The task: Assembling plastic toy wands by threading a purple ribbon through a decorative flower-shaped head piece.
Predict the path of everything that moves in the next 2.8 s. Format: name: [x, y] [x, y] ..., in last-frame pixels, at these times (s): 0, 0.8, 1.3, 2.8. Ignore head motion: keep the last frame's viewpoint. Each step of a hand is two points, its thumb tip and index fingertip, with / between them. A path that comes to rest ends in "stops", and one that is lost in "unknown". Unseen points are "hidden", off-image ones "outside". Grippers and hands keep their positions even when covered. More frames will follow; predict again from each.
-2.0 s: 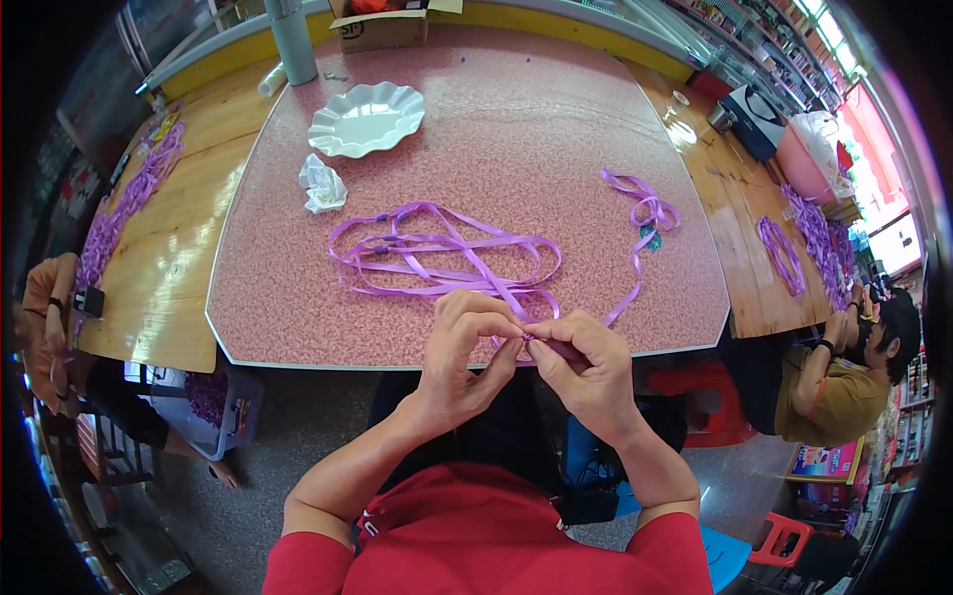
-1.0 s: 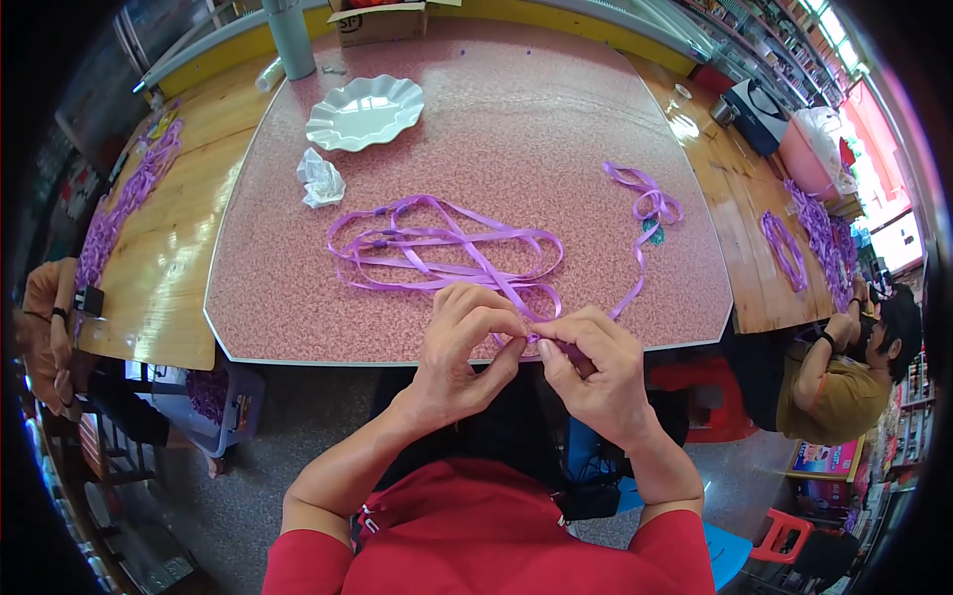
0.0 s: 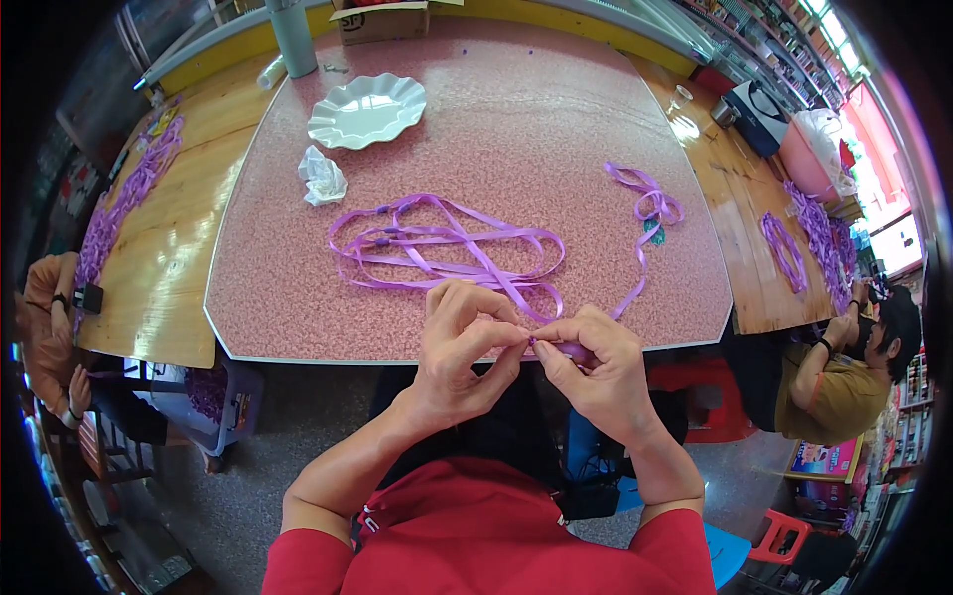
purple ribbon: [532, 335] [532, 327] [528, 327] [600, 345]
left hand: [515, 342]/[521, 335] [515, 339]/[518, 327] [511, 333]/[515, 325] [557, 367]/[587, 327]
right hand: [545, 347]/[539, 335] [540, 345]/[537, 332] [538, 349]/[533, 333] [709, 346]/[684, 333]

